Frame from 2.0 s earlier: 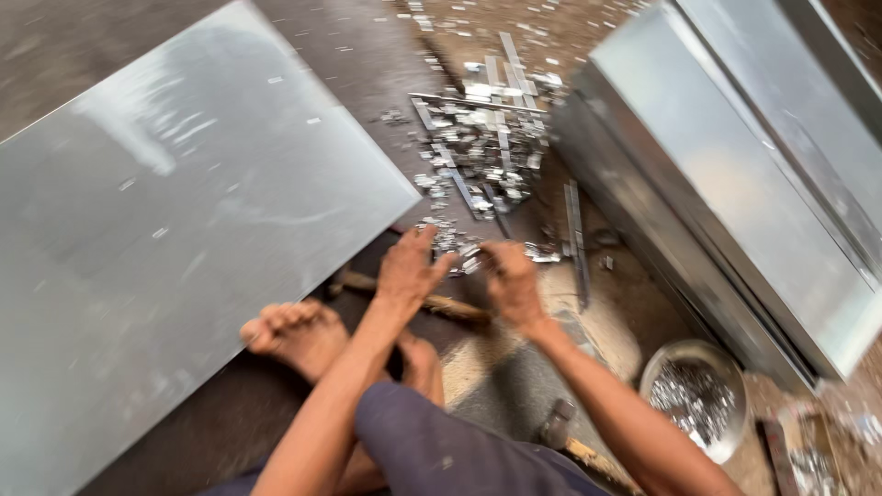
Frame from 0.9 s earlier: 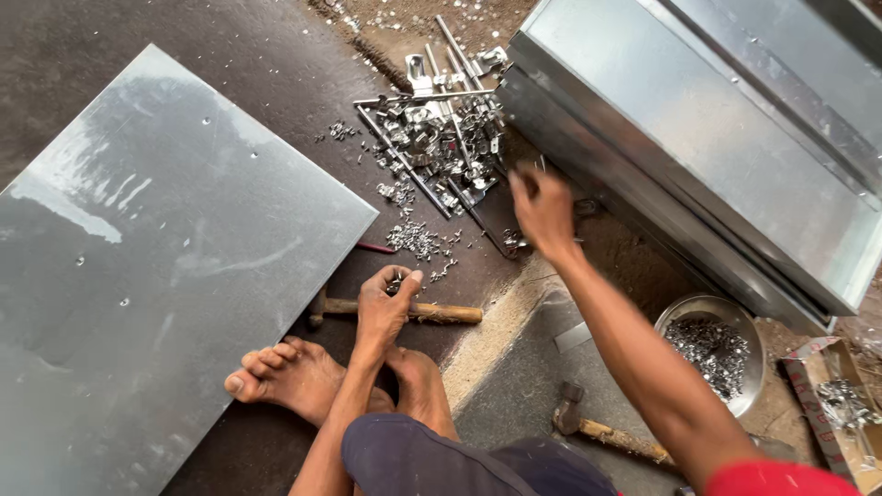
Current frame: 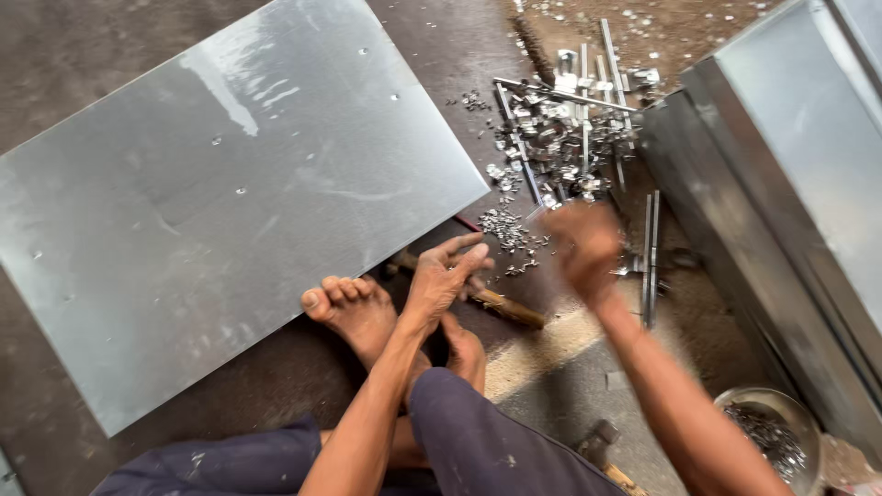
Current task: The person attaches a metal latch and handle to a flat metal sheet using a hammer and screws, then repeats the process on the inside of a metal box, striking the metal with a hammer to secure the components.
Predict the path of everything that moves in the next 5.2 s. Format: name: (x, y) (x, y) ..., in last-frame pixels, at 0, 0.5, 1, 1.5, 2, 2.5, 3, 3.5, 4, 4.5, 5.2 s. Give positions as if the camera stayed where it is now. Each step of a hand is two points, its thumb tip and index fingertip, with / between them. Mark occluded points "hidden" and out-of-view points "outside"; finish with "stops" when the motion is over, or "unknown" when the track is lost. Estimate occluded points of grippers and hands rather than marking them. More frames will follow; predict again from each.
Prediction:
wooden-handled ball-peen hammer: (480, 293) (510, 297) (500, 287) (534, 337) (551, 329) stops
latch bolt rod with hasp handle: (567, 219) (567, 219) (567, 219) (567, 219) (549, 209) (190, 296) (278, 163) (193, 140) (257, 239) (233, 299) (144, 222)
small steel bolt guide bracket: hidden hidden hidden hidden hidden (224, 280) (246, 269) (228, 246) (341, 287) (326, 346) (250, 253)
small steel bolt guide bracket: hidden hidden hidden hidden hidden (241, 209) (241, 209) (241, 209) (257, 202) (294, 250) (337, 175)
left hand: (480, 255)/(480, 242) (443, 275)/(437, 266) (445, 257)/(437, 249) (431, 272)/(436, 265) (259, 275)/(186, 245) (343, 260)/(357, 245) (273, 266)/(246, 242) (234, 266)/(214, 257) (205, 201)/(209, 179) (252, 245)/(265, 235) (286, 270)/(296, 254)
right hand: (540, 226)/(546, 216) (531, 325)/(539, 301) (514, 320)/(510, 302) (559, 364)/(561, 338) (575, 226)/(592, 241) (374, 297)/(377, 239) (392, 203)/(396, 217) (340, 215)/(340, 219) (365, 240)/(372, 268) (344, 309)/(370, 330) (315, 239)/(298, 231)

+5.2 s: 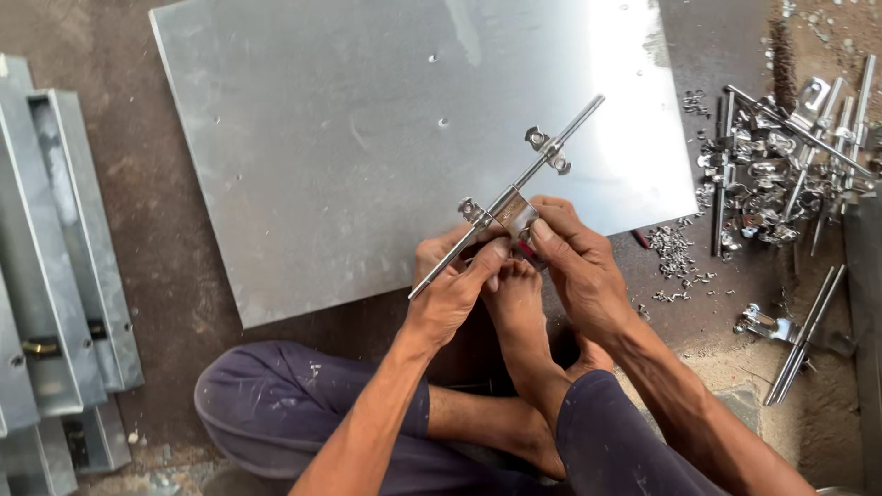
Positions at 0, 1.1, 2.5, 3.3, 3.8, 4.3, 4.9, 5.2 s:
latch bolt rod with hasp handle: (507, 197) (441, 226) (440, 245) (431, 241) (430, 236) stops
small steel bolt guide bracket: (475, 215) (457, 244) (455, 258) (453, 251) stops
small steel bolt guide bracket: (549, 150) (440, 175) (439, 156) (433, 148) (430, 147) (430, 149) (422, 153) (424, 152)
short red marking pen: (641, 238) hidden (600, 285) (470, 263) (449, 255) (442, 145) (428, 150) (425, 154)
left hand: (503, 246)/(512, 231) (447, 259)/(441, 244) (455, 247)/(427, 142) (454, 235)/(426, 136) stops
right hand: (543, 228)/(519, 208) (493, 235)/(470, 210) (578, 290)/(584, 267) (467, 264)/(460, 247) (445, 255)/(443, 239) (445, 148)/(443, 137) (427, 157)/(421, 143) (427, 157)/(420, 141)

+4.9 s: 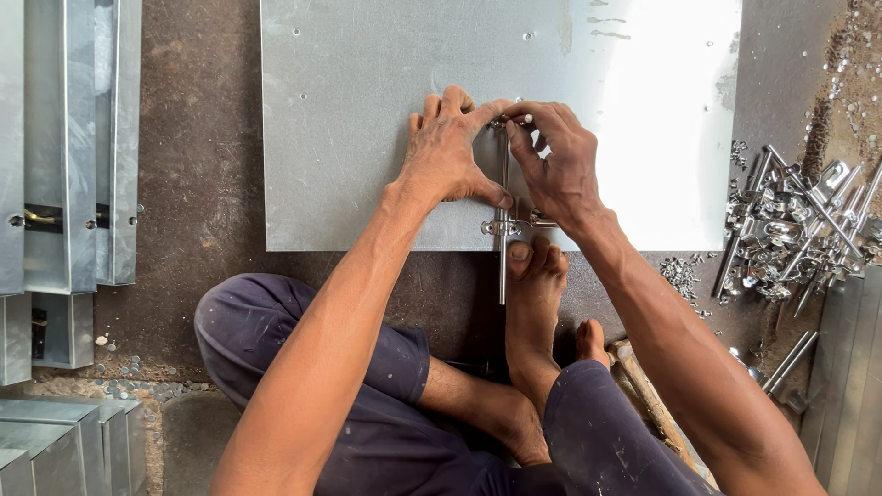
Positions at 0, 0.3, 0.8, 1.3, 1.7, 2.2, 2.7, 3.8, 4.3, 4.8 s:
flat metal sheet: (499, 85) (499, 85) (499, 85) (499, 85) (499, 85) (499, 85) (499, 85) (526, 91) (523, 111) (514, 115)
latch bolt rod with hasp handle: (503, 209) (505, 208) (512, 206) (511, 216) (502, 208) (502, 206) (515, 186) (454, 312) stops
small steel bolt guide bracket: (502, 124) (506, 123) (515, 122) (508, 122) (508, 122) (508, 122) (532, 152) hidden hidden hidden
small steel latch staple: (543, 216) (543, 216) (543, 216) (543, 216) (544, 213) (544, 215) (633, 289) stops
short red marking pen: (524, 120) (520, 123) (587, 223) (589, 233) (573, 238) (572, 216) (590, 290) (614, 288) stops
left hand: (505, 216)/(509, 108) (507, 216)/(509, 107) (512, 219)/(516, 106) (501, 210)/(492, 190) (536, 229)/(539, 208) (535, 228)/(539, 206) (497, 205)/(520, 151) (418, 203)/(431, 222) (419, 261)/(425, 261) (421, 263)/(431, 264)
right hand: (513, 128)/(512, 112) (513, 128)/(511, 110) (592, 220)/(575, 219) (588, 230)/(590, 220) (560, 240)/(563, 221) (561, 218)/(562, 204) (589, 282)/(600, 279) (723, 224)/(713, 241) (690, 253)/(678, 261) (686, 265)/(673, 268)

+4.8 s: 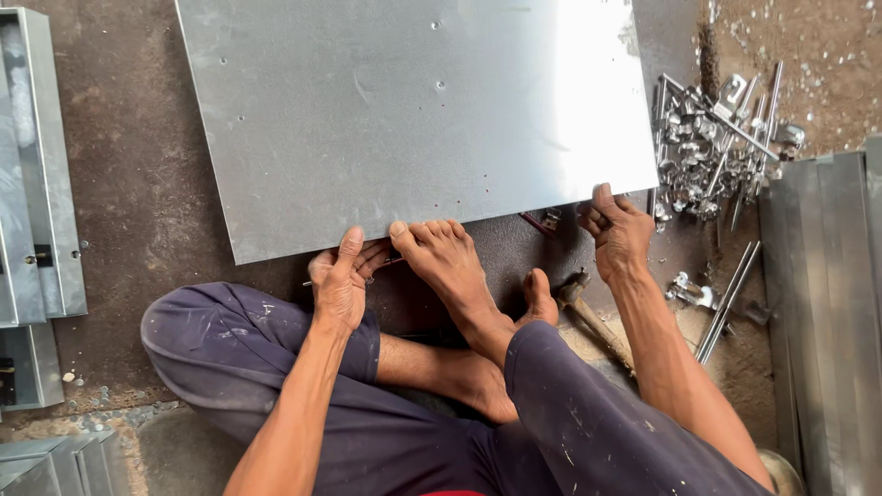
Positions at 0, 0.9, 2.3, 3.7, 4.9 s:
wooden-handled ball-peen hammer: (599, 331) (576, 278) (613, 257) (551, 234) (581, 278)
round-headed steel punch: hidden (428, 184) (461, 180) (490, 157) (187, 171)
left hand: (355, 233)/(369, 235) (435, 192)/(431, 178) (462, 192)/(458, 182) (491, 168)/(494, 156) (228, 168)/(222, 158)
right hand: (603, 188)/(596, 195) (590, 333)/(599, 300) (628, 301)/(624, 265) (590, 292)/(591, 269) (600, 325)/(601, 299)

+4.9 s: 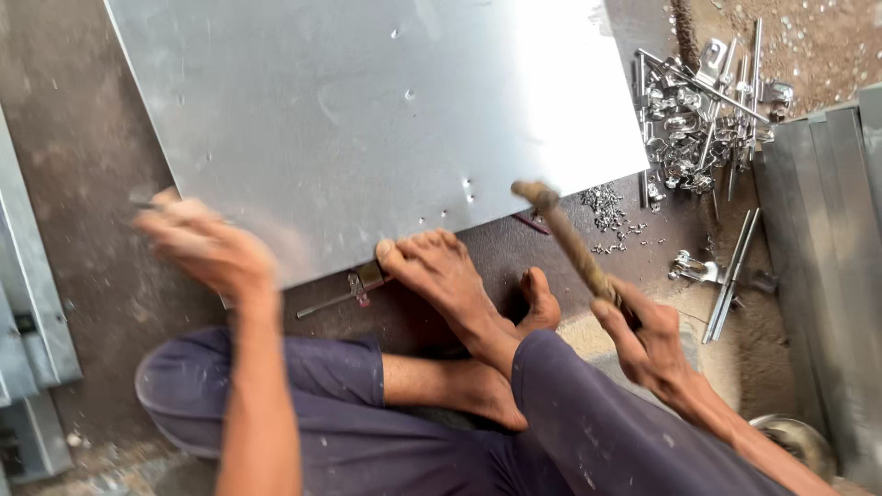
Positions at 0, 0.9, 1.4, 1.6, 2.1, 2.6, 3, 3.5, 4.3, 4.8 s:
wooden-handled ball-peen hammer: (579, 255) (442, 152) (474, 82) (505, 45) (471, 99) (595, 30) (486, 124) (552, 90) (584, 262) (568, 285)
round-headed steel punch: (152, 205) (196, 150) (379, 93) (385, 93) (337, 68) (406, 82) (419, 95) (396, 103) hidden hidden
left hand: (192, 196)/(186, 185) (209, 143)/(202, 132) (379, 102)/(377, 88) (384, 102)/(383, 91) (365, 72)/(370, 69) (412, 94)/(410, 79) (415, 92)/(411, 90) (400, 106)/(397, 101) (388, 298)/(364, 278) (359, 277)/(375, 251)
right hand: (599, 305)/(599, 277) (485, 206)/(490, 187) (526, 167)/(525, 157) (545, 151)/(532, 146) (517, 183)/(518, 172) (591, 160)/(585, 146) (527, 195)/(531, 183) (566, 181)/(563, 161) (612, 309)/(625, 285) (527, 199)/(515, 141)

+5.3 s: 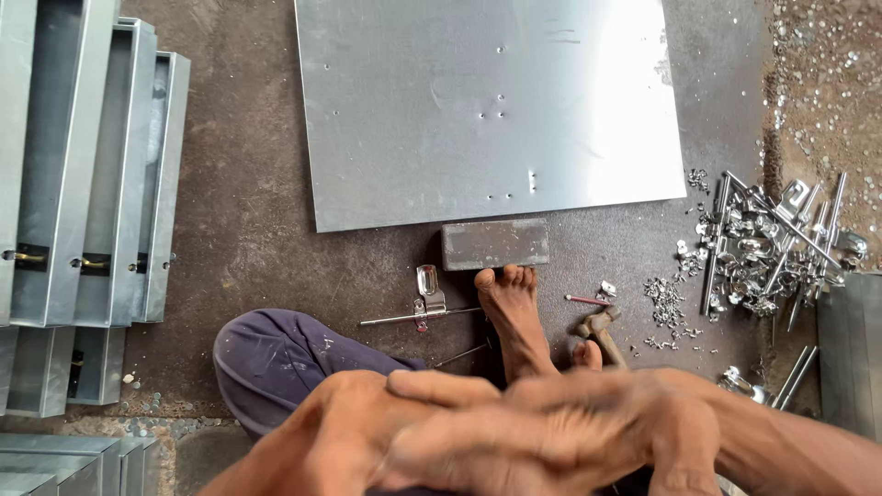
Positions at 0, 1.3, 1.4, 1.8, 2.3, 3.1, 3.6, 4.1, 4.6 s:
flat metal sheet: (489, 83) (489, 83) (483, 63) (477, 96) (491, 116) stops
latch bolt rod with hasp handle: (425, 316) (425, 316) (425, 316) (425, 316) (425, 316) (438, 290) (388, 274) stops
small steel bolt guide bracket: (420, 316) (420, 316) (420, 316) (420, 316) (408, 308) (386, 296) (481, 274) (498, 268) (504, 287)
small steel bolt guide bracket: hidden (480, 301) (480, 301) (480, 301) (480, 301) (487, 283) (471, 275) (451, 266) (451, 266)
left hand: (553, 285)/(546, 192) (350, 193)/(314, 170) (340, 186)/(308, 169) (303, 228)/(282, 205) (442, 335)/(446, 281) (384, 300)/(401, 271) (485, 283)/(483, 269) (497, 281)/(496, 260) (490, 287)/(495, 272)
right hand: (519, 298)/(496, 235) (639, 175)/(692, 144) (653, 162)/(689, 157) (703, 209)/(712, 199) (665, 287)/(672, 270) (691, 265)/(694, 261) (590, 270)/(585, 264) (513, 277)/(513, 261) (505, 269)/(501, 259)

